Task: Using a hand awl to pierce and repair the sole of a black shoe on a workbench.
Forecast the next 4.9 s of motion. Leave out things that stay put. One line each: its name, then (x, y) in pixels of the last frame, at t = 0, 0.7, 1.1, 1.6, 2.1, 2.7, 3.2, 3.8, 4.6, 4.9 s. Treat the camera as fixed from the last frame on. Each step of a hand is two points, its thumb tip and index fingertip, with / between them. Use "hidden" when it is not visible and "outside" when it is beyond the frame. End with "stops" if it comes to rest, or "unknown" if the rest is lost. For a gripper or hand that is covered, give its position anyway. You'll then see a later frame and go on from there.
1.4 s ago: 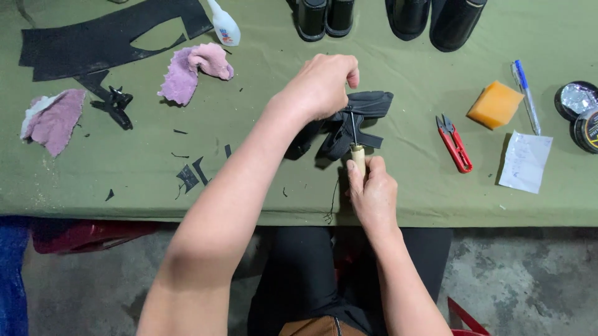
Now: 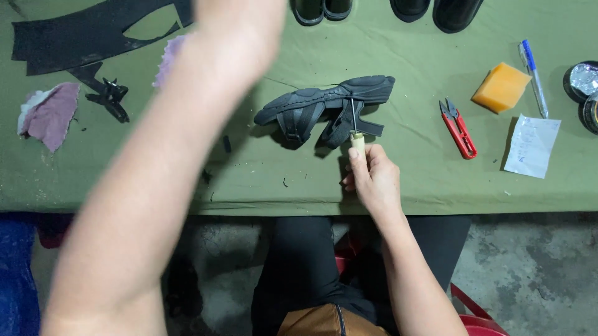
black sandal: (324, 106) (328, 108) (329, 106) (328, 107) (329, 106) (329, 108) (327, 105) (324, 105) (329, 119) (329, 119)
wooden-handled awl: (357, 140) (362, 138) (364, 139) (361, 139) (359, 139) (366, 142) (371, 141) (389, 133) (410, 128) (407, 130)
left hand: (287, 51)/(310, 38) (347, 95)/(348, 93) (345, 90)/(345, 95) (343, 87)/(344, 96) (344, 86)/(346, 94) (344, 89)/(345, 96) (344, 86)/(343, 92) (341, 87)/(342, 93) (318, 98)/(346, 77) (319, 100)/(326, 104)
right hand: (354, 148)/(352, 161) (371, 147)/(351, 143) (362, 151)/(368, 147) (361, 149)/(358, 151) (366, 148)/(358, 152) (363, 153)/(372, 153) (376, 147)/(369, 152) (387, 151)/(401, 141) (410, 157)/(400, 137) (398, 158)/(400, 138)

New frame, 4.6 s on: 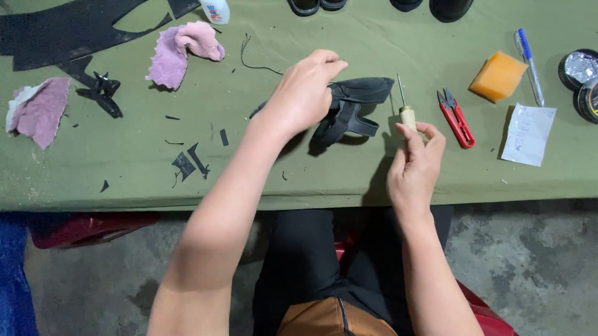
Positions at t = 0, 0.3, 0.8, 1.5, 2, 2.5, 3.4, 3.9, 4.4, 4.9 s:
black thread: (255, 66) (255, 67) (256, 69) (325, 97) (382, 120) (397, 170) (383, 193) (389, 191) (392, 188) (393, 187)
left hand: (314, 87)/(342, 65) (316, 89)/(323, 93) (323, 78)/(327, 87) (349, 125)/(353, 120) (332, 148)/(347, 143) (340, 105)/(345, 87) (338, 98)/(345, 86) stops
right hand: (407, 146)/(397, 125) (396, 147)/(397, 127) (384, 152)/(390, 136) (379, 138)/(364, 132) (405, 137)/(393, 135) (395, 125)/(405, 107) (356, 100)/(360, 103) (364, 95)/(363, 102) stops

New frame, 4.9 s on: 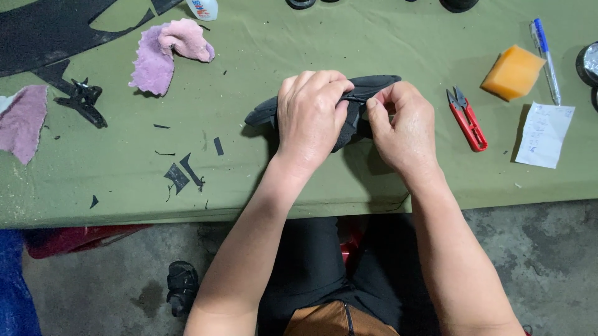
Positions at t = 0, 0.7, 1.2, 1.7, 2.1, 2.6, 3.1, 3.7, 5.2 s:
wooden-handled awl: (408, 130) (408, 130) (408, 130) (408, 130) (408, 130) (408, 130) (408, 130) (408, 130) (449, 125)
black thread: (404, 201) (413, 187) (438, 130) (425, 178) (425, 178) (468, 207) (352, 92) (392, 107) (344, 183)
left hand: (344, 104)/(348, 89) (344, 105)/(348, 91) (341, 106)/(350, 95) (340, 108)/(350, 97) (342, 109)/(349, 96) (342, 110)/(348, 94) (342, 104)/(348, 89) (343, 103)/(349, 88) (338, 84)/(345, 71)
right hand: (376, 102)/(374, 108) (383, 104)/(378, 111) (488, 141)/(491, 136) (585, 317)/(571, 307) (418, 180)/(424, 163) (356, 112)/(363, 94) (358, 98)/(364, 95) (405, 119)/(409, 116) (450, 146)/(452, 120)

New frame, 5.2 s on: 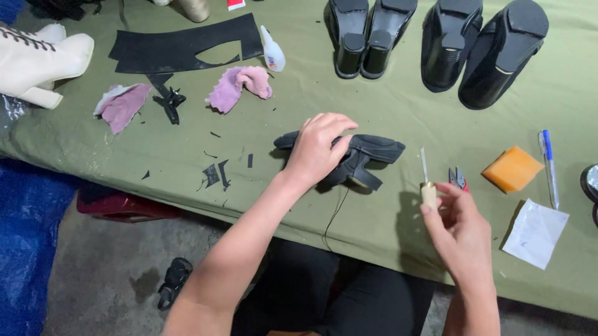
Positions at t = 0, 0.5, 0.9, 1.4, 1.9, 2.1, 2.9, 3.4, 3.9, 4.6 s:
black sandal: (339, 156) (338, 158) (336, 159) (331, 155) (331, 155) (331, 155) (332, 154) (332, 182) (336, 185) (335, 175)
wooden-handled awl: (428, 190) (393, 209) (376, 205) (365, 207) (367, 208) (367, 206) (390, 185) (401, 222) (404, 209) (397, 220)
left hand: (347, 136)/(354, 128) (345, 141)/(351, 136) (330, 155)/(336, 149) (264, 226)/(270, 220) (272, 261)/(270, 241) (294, 223)/(298, 208) (332, 155)/(343, 139) (336, 183)/(348, 160) (359, 191)/(364, 163) (350, 194)/(356, 161)
right hand: (424, 207)/(434, 188) (395, 227)/(396, 204) (375, 217)/(381, 200) (363, 214)/(365, 203) (365, 214)/(366, 205) (366, 213)/(365, 204) (364, 188)/(386, 178) (381, 221)/(398, 211) (377, 208)/(398, 200) (386, 225)/(399, 209)

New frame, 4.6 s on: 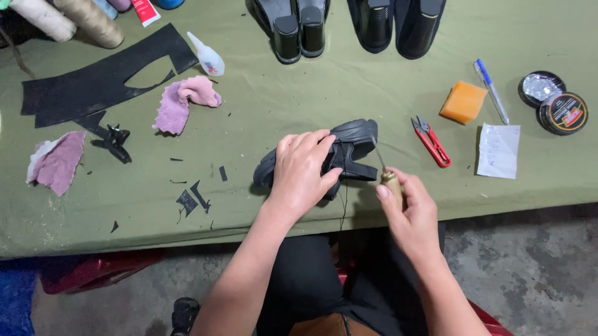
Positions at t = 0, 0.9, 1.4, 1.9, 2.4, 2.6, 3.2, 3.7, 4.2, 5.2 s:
wooden-handled awl: (389, 179) (366, 183) (364, 183) (359, 180) (359, 181) (359, 182) (360, 179) (364, 182) stops
right hand: (381, 188)/(386, 169) (369, 186)/(360, 195) (370, 184)/(360, 190) (362, 183)/(355, 184) (360, 183)/(357, 184) (364, 184)/(351, 190) (362, 182)/(356, 184) (363, 188)/(363, 184) (365, 189)/(366, 185) (363, 183)/(365, 178)

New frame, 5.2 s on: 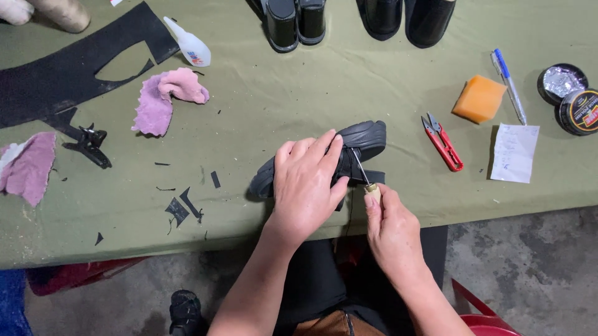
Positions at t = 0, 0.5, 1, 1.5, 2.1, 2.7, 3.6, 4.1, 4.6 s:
wooden-handled awl: (372, 190) (373, 191) (374, 191) (370, 189) (367, 185) (366, 182) (369, 178) (367, 174) (365, 174)
right hand: (371, 198)/(372, 189) (370, 199)/(375, 189) (372, 197)/(377, 189) (367, 196)/(370, 185) (364, 192)/(369, 183) (359, 187)/(369, 180) (369, 178)/(363, 187) (360, 180)/(375, 184) (359, 181)/(372, 177)

